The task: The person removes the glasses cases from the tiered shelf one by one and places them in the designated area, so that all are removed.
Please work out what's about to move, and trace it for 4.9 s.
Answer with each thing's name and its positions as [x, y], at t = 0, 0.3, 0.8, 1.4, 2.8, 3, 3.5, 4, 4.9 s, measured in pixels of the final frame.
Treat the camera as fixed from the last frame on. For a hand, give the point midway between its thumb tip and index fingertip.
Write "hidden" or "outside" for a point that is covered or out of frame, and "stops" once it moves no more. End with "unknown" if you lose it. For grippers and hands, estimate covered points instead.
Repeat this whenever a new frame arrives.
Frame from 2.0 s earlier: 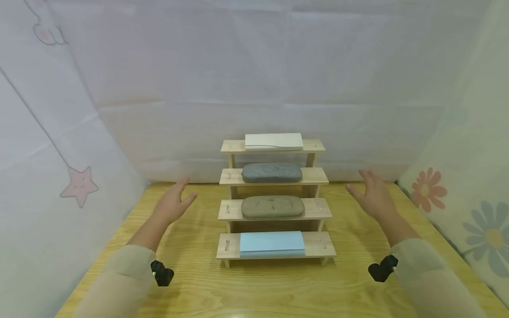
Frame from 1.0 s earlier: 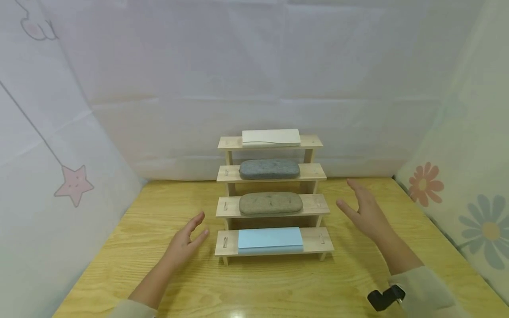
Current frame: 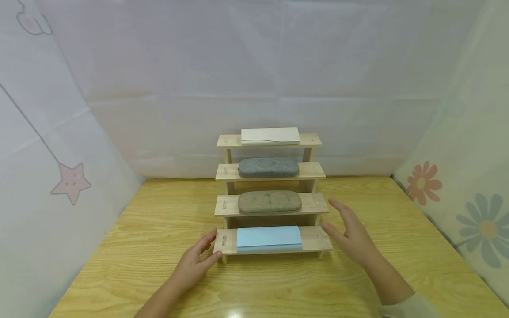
light blue glasses case: [270, 238] [270, 238] [270, 238] [270, 238] [269, 239] [270, 239] [279, 237] [294, 230] [333, 208]
right hand: [319, 211] [312, 217] [296, 228] [282, 236] [271, 241] [272, 241] [282, 240] [297, 233] [338, 212]

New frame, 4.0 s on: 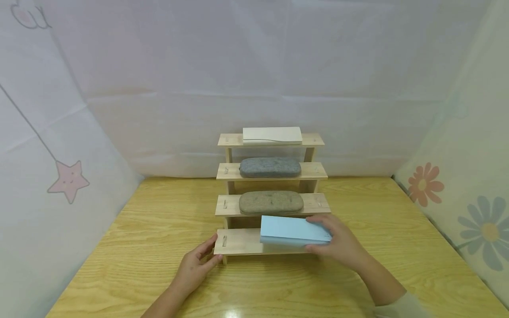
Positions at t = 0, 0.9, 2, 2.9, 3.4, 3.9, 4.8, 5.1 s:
light blue glasses case: [296, 231] [335, 209] [369, 209] [367, 222] [364, 225] [363, 224] stops
right hand: [298, 234] [340, 214] [372, 214] [368, 227] [366, 229] [364, 230] [368, 227] [368, 224]

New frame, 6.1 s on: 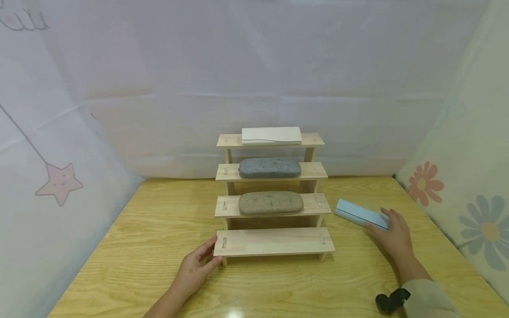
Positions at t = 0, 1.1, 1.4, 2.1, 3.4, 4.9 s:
right hand: [368, 214] [330, 197] [317, 197] [292, 202] [272, 203] [276, 204]

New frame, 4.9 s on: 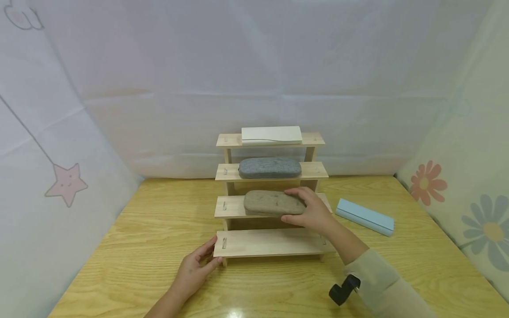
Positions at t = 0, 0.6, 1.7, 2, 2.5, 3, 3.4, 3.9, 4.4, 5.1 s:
tan glasses case: [275, 202] [290, 202] [336, 198] [346, 199] [361, 205] [369, 217] [368, 225] [365, 228] stops
right hand: [276, 205] [292, 203] [337, 201] [347, 201] [363, 208] [370, 220] [369, 228] [365, 232] stops

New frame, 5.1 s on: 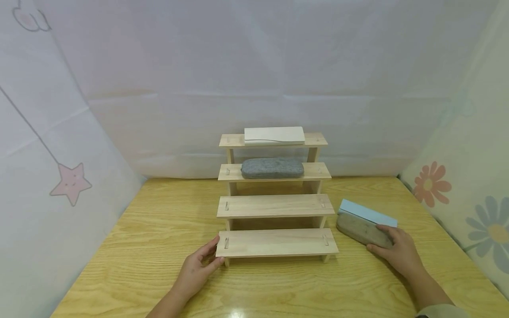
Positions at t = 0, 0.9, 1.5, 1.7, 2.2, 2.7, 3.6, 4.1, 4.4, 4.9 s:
light blue glasses case: [368, 214] [368, 214] [367, 208] [367, 206] [366, 200] [366, 195] stops
tan glasses case: [366, 231] [368, 233] [368, 226] [368, 222] [368, 216] [368, 210] stops
right hand: [365, 236] [378, 241] [377, 232] [377, 228] [376, 221] [375, 215] [380, 212] [383, 208] [377, 195] [355, 175]

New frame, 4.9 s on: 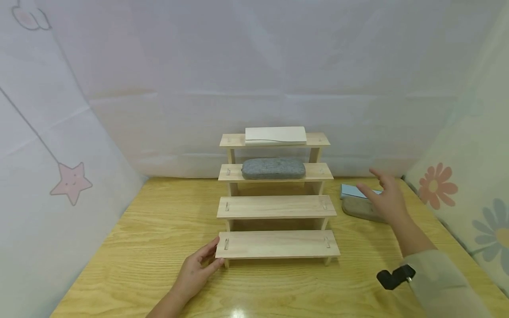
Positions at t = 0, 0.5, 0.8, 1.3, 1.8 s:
right hand: [358, 176] [328, 162] unknown

